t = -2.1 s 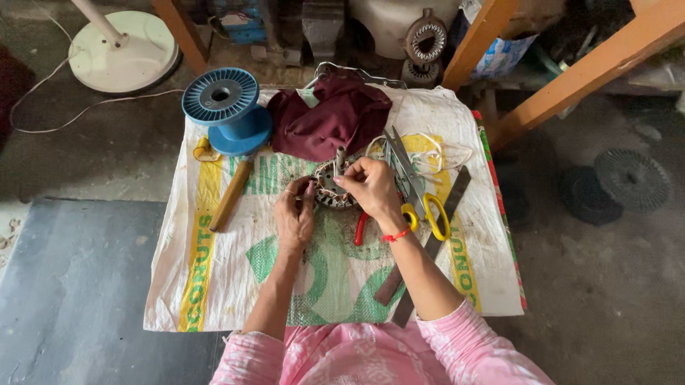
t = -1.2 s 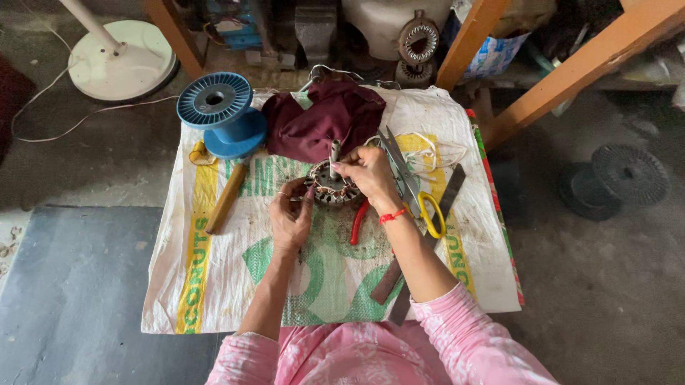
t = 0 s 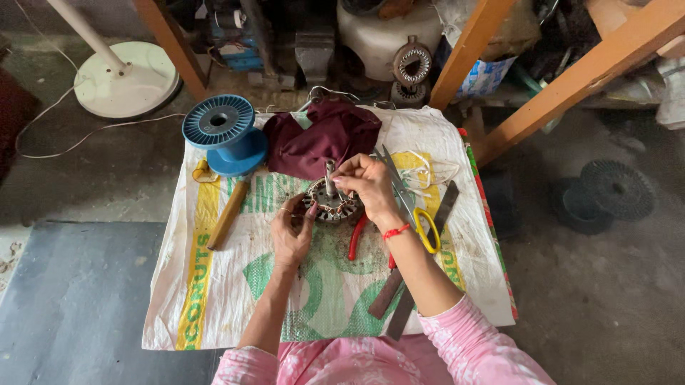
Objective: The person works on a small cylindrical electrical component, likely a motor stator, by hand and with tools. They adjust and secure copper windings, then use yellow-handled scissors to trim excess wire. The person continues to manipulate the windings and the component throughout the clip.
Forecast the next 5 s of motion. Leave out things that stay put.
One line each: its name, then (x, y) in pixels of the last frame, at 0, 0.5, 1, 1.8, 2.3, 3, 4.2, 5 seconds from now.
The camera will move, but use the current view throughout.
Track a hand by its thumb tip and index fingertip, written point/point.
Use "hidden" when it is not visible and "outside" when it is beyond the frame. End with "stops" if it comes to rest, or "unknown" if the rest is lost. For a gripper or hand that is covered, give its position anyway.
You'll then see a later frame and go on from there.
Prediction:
left hand: (315, 206)/(303, 194) (312, 208)/(303, 194) (311, 211)/(304, 196) (308, 204)/(300, 196) (331, 196)/(320, 183) (336, 201)/(332, 194) (324, 184)/(328, 169) (326, 188)/(322, 184)
right hand: (338, 178)/(343, 172) (325, 175)/(321, 170) (334, 159)/(333, 153) (338, 160)/(339, 156) (331, 153)/(334, 149) (336, 153)/(339, 149) (322, 158)/(326, 153) (317, 161)/(322, 157)

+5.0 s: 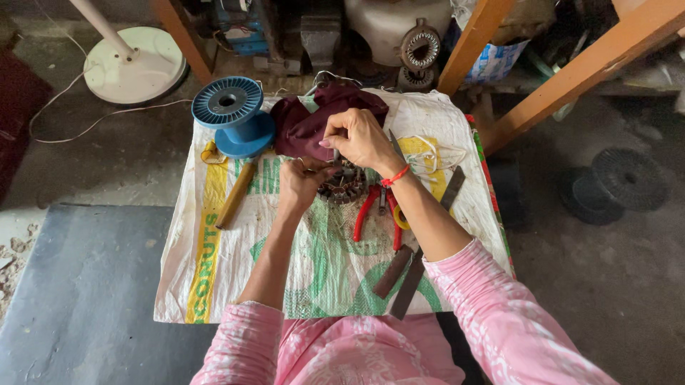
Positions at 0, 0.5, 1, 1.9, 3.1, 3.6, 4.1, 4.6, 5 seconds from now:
left hand: (332, 171)/(328, 167) (334, 177)/(327, 166) (302, 170)/(312, 181) (306, 186)/(312, 185) (308, 178)/(310, 182) (306, 180)/(310, 186) (309, 179)/(310, 184) stops
right hand: (323, 143)/(328, 139) (332, 133)/(336, 131) (369, 167)/(371, 170) (367, 170)/(362, 162) (353, 167)/(354, 163) (348, 168)/(353, 167) (348, 165)/(358, 165) (351, 168)/(359, 166) (348, 170)/(354, 161)

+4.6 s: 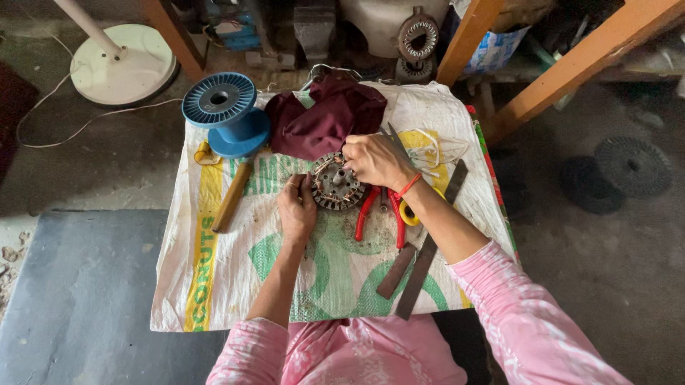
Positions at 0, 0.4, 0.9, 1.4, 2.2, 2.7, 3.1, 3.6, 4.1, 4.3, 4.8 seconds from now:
left hand: (307, 177)/(311, 182) (309, 176)/(310, 178) (311, 175)/(311, 176) (310, 175)/(313, 178) (309, 174)/(311, 176) (310, 176)/(312, 179) (308, 175)/(312, 178) (311, 174)/(312, 168) (312, 190)/(312, 178) (302, 194)/(305, 180) (307, 153)/(324, 141)
right hand: (350, 164)/(358, 161) (347, 166)/(353, 156) (339, 165)/(344, 156) (335, 164)/(342, 155) (336, 165)/(340, 154) (334, 166)/(341, 158) (371, 143)/(364, 145) (362, 158)/(356, 149) (365, 157)/(354, 146) (360, 156)/(349, 146) (341, 145)/(332, 139)

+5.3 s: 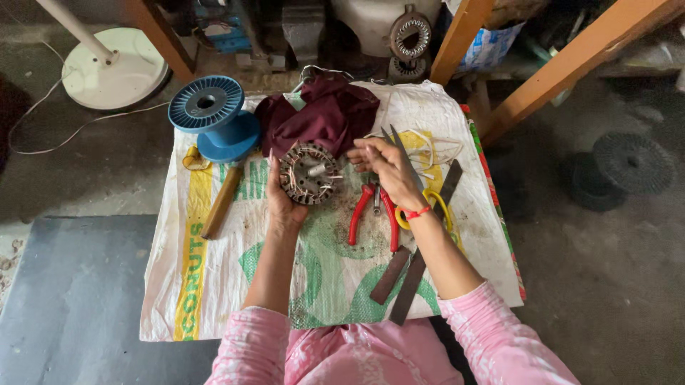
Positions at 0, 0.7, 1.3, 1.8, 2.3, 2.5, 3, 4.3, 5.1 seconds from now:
left hand: (272, 156)/(296, 145) (285, 166)/(305, 150) (278, 168)/(301, 153) (283, 168)/(306, 155) (280, 168)/(308, 155) (280, 170)/(310, 157) (280, 167)/(309, 156) (282, 167)/(300, 149) (286, 167)/(303, 147)
right hand: (368, 145)/(354, 142) (327, 197)/(337, 177) (332, 188)/(328, 176) (325, 188)/(328, 182) (332, 183)/(328, 180) (341, 190)/(339, 181) (336, 200)/(332, 185) (327, 202)/(330, 177) (325, 194)/(322, 186)

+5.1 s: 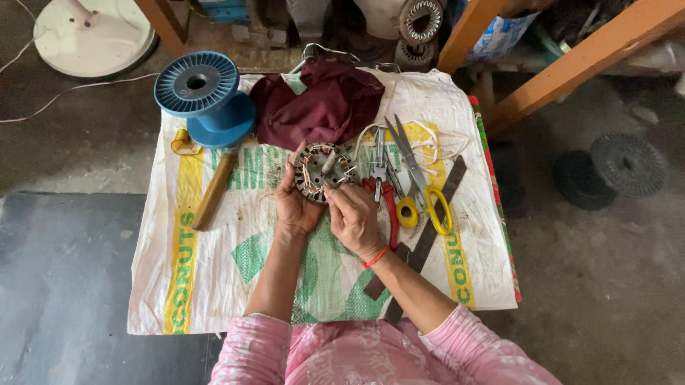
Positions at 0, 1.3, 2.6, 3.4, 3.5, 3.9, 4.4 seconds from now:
left hand: (287, 163)/(306, 142) (291, 165)/(307, 141) (288, 164)/(320, 157) stops
right hand: (329, 194)/(325, 185) (317, 194)/(325, 180) (339, 195)/(336, 177) (338, 194)/(332, 185) (338, 194)/(331, 185) (338, 196)/(334, 181) (356, 192)/(354, 179)

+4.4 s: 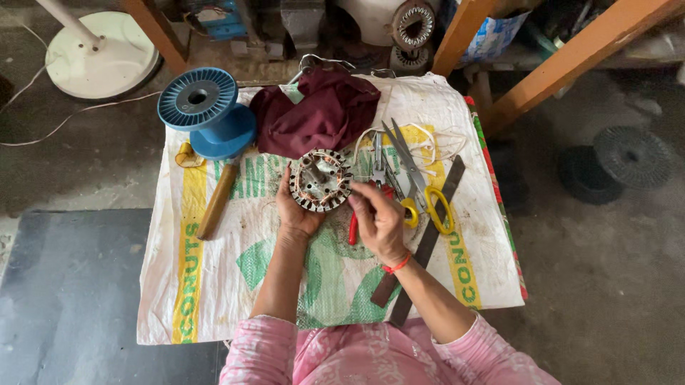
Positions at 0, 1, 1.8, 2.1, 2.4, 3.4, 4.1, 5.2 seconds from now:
right hand: (352, 196)/(349, 184) (341, 187)/(345, 166) (347, 184)/(346, 167) (351, 180)/(348, 162) (353, 182)/(350, 169) (348, 181)/(345, 167) (350, 180)/(348, 174) (352, 177)/(349, 173)

